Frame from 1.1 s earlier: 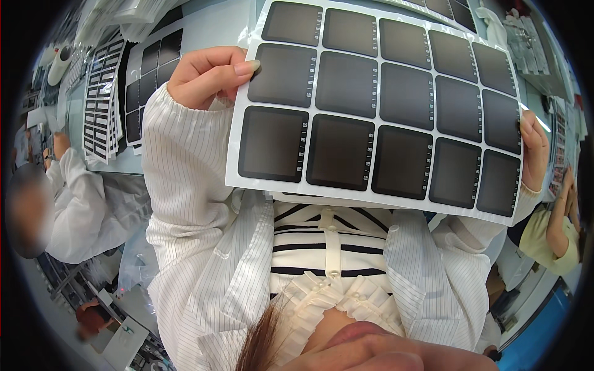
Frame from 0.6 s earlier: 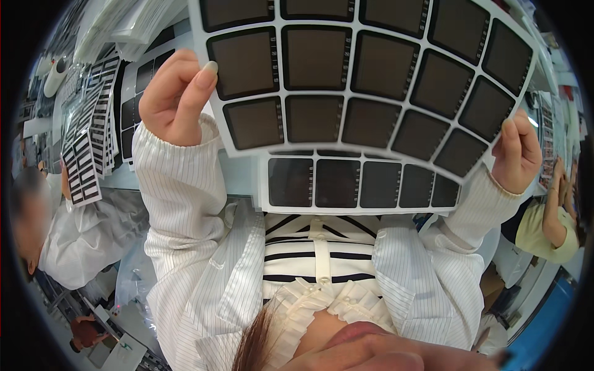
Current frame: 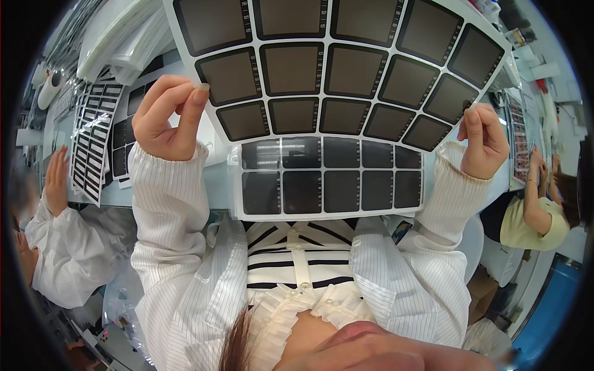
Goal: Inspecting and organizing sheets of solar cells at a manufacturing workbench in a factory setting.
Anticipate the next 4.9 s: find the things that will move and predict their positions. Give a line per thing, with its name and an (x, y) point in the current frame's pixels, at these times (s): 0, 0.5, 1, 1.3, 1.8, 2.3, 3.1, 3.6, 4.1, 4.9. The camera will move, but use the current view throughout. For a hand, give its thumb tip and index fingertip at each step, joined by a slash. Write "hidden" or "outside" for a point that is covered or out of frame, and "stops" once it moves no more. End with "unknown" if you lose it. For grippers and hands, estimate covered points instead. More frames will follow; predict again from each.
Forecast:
white sheet of dark square cells: (351, 70) (373, 39) (384, 36) (371, 28) (355, 13) (340, 14) stops
clear protective film: (336, 158) (336, 158) (336, 158) (336, 158) (336, 158) (336, 158) (336, 158) (336, 158) (336, 158) (311, 148)
left hand: (206, 87)/(199, 89) (202, 49)/(196, 51) (225, 40)/(215, 44) (242, 23)/(231, 34) outside/(270, 13) (272, 5)/(260, 15) (272, 51)/(254, 39) (251, 103)/(247, 70) (249, 121)/(243, 78) (250, 117)/(256, 82)
right hand: (466, 111)/(467, 111) (492, 96)/(488, 93) (498, 95)/(493, 92) (485, 68)/(480, 69) (428, 8)/(428, 14) (402, 13)/(403, 20) (390, 64)/(408, 46) (422, 53)/(432, 30) (287, 106)/(270, 80) (277, 89)/(265, 71)

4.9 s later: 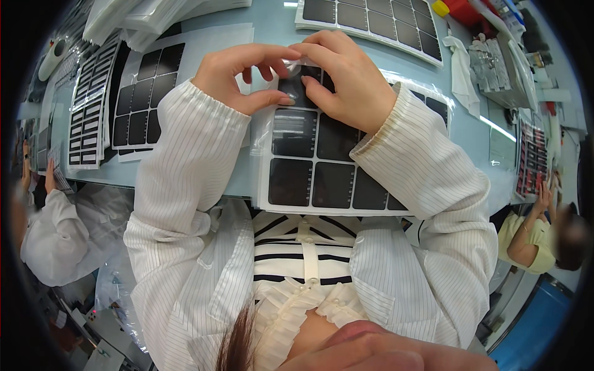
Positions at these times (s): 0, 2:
white sheet of dark square cells: (357, 148) (350, 135)
clear protective film: (355, 145) (477, 197)
left hand: (279, 99)/(292, 63) (258, 59)/(243, 73)
right hand: (312, 74)/(301, 52) (532, 219)/(532, 219)

